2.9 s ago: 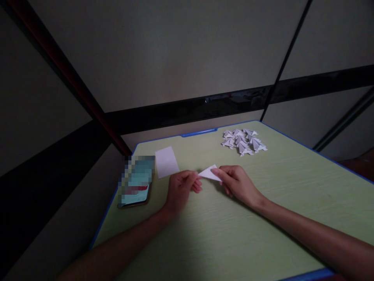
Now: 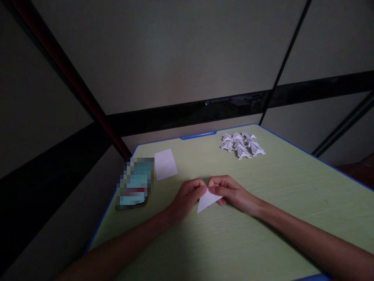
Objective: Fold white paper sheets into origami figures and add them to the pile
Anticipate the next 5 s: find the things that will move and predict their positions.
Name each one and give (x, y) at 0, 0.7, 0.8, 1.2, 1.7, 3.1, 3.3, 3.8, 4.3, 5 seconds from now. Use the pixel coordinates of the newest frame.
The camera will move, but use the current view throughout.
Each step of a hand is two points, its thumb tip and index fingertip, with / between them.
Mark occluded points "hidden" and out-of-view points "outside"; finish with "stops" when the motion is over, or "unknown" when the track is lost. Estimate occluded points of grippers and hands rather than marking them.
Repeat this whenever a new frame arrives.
creased white origami paper: (207, 200) (206, 194) (206, 194) (208, 191) (209, 194) (205, 181) (205, 181) (207, 181) (206, 184) (204, 183)
left hand: (207, 187)/(202, 196) (203, 180)/(196, 193) (201, 178)/(197, 190) (205, 185)/(206, 188) (207, 187)/(203, 195) (211, 192)/(204, 184) (211, 192)/(204, 185) (211, 194)/(205, 185) (204, 183)/(205, 181) (197, 177)/(193, 180)
right hand: (208, 189)/(215, 197) (208, 186)/(221, 192) (209, 184)/(221, 192) (210, 178)/(222, 190) (208, 181)/(219, 195) (210, 185)/(212, 194) (207, 190)/(212, 194) (209, 191)/(216, 194) (209, 191)/(215, 189) (207, 188)/(208, 191)

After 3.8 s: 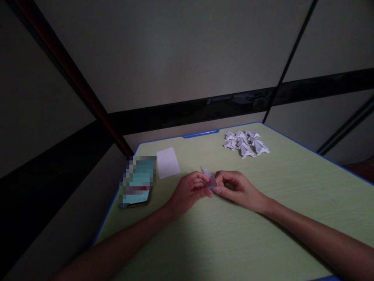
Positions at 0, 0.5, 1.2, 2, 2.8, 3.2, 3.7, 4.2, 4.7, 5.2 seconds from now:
creased white origami paper: (210, 180) (209, 183) (207, 182) (208, 186) (214, 198) (213, 196) (207, 192) (209, 197) (215, 182) (213, 183)
left hand: (215, 193)/(208, 184) (207, 182)/(209, 180) (200, 175)/(196, 179) (208, 184)/(199, 175) (216, 197)/(207, 178) (213, 193)/(204, 175) (208, 185)/(198, 170) (208, 183)/(199, 170) (220, 212)/(210, 169) (202, 186)/(205, 181)
right hand: (213, 190)/(220, 193) (213, 190)/(219, 188) (210, 186)/(212, 190) (213, 187)/(216, 187) (217, 180)/(225, 188) (218, 181)/(223, 188) (217, 190)/(216, 183) (212, 202)/(209, 182) (215, 185)/(211, 175) (213, 191)/(206, 181)

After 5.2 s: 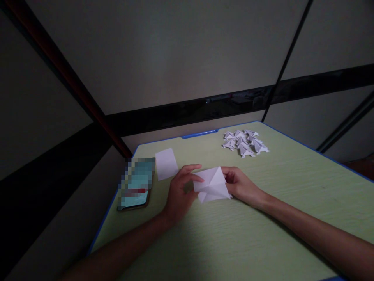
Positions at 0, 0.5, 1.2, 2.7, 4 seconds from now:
creased white origami paper: (212, 184) (200, 182) (202, 182) (211, 187) (212, 173)
left hand: (201, 187)/(204, 183) (190, 170)/(189, 170) (194, 171)/(193, 171) (204, 183)/(203, 173) (197, 179)/(193, 169)
right hand: (212, 193)/(205, 182) (211, 192)/(214, 192) (213, 183)/(219, 175) (213, 183)/(216, 175) (214, 174)/(212, 176)

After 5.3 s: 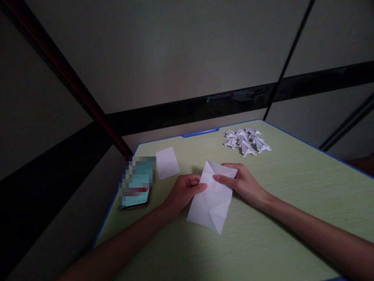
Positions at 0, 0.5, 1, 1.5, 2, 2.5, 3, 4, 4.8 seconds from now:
creased white origami paper: (212, 196) (209, 193) (209, 198) (210, 222) (213, 211) (217, 208) (220, 215) (212, 200) (210, 204)
left hand: (210, 187)/(212, 186) (203, 183)/(205, 176) (201, 187)/(205, 177) (212, 191)/(208, 203) (212, 186)/(203, 200) (211, 187)/(202, 200) (210, 189)/(208, 199) (209, 184)/(210, 180) (205, 188)/(208, 182)
right hand: (214, 177)/(220, 180) (221, 175)/(221, 181) (225, 179)/(222, 181) (221, 192)/(222, 202) (224, 184)/(225, 191) (222, 185)/(212, 177) (214, 192)/(207, 180) (211, 184)/(212, 177) (222, 188)/(213, 193)

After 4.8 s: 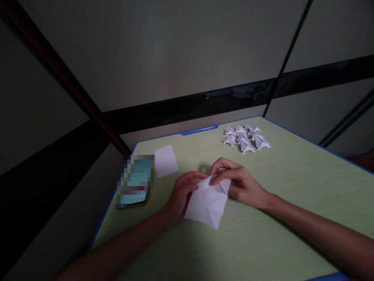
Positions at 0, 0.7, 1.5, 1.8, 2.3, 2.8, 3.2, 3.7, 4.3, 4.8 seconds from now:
creased white origami paper: (209, 201) (210, 207) (212, 205) (211, 208) (207, 211) (207, 212) (204, 211) (205, 210) (217, 197) (213, 190)
left hand: (203, 186)/(207, 179) (209, 185)/(210, 191) (210, 184)/(207, 193) (210, 184)/(206, 193) (210, 189)/(207, 192) (211, 188)/(207, 194) (209, 187)/(206, 191) (212, 188)/(206, 191) (210, 184)/(207, 182) (203, 180)/(201, 182)
right hand: (221, 185)/(211, 190) (214, 178)/(220, 184) (217, 179)/(222, 184) (212, 185)/(220, 188) (209, 185)/(220, 193) (211, 183)/(223, 195) (209, 189)/(218, 196) (211, 185)/(220, 195) (212, 173)/(217, 178) (215, 171)/(215, 173)

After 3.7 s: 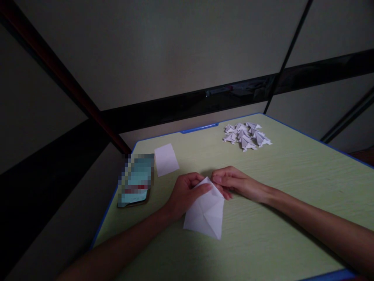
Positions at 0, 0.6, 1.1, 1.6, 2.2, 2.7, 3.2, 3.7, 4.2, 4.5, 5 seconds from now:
creased white origami paper: (206, 208) (219, 195) (214, 188) (212, 190) (212, 194) (213, 196) (212, 196) (210, 197) (212, 202) (212, 202) (213, 208)
left hand: (213, 186)/(207, 189) (210, 182)/(208, 180) (204, 179)/(202, 180) (204, 180)/(202, 183) (203, 181)/(202, 184) (204, 182)/(202, 185) (202, 182)/(198, 186) (203, 182)/(197, 186) (203, 185)/(198, 188) (203, 186)/(198, 188) (214, 188)/(201, 187)
right hand: (212, 183)/(221, 193) (213, 171)/(218, 177) (216, 169)/(216, 171) (213, 169)/(218, 175) (215, 177)/(218, 173) (214, 178)/(219, 179) (214, 179)/(221, 180) (213, 185)/(222, 180) (214, 185)/(222, 181) (214, 185)/(223, 182) (212, 191)/(222, 185)

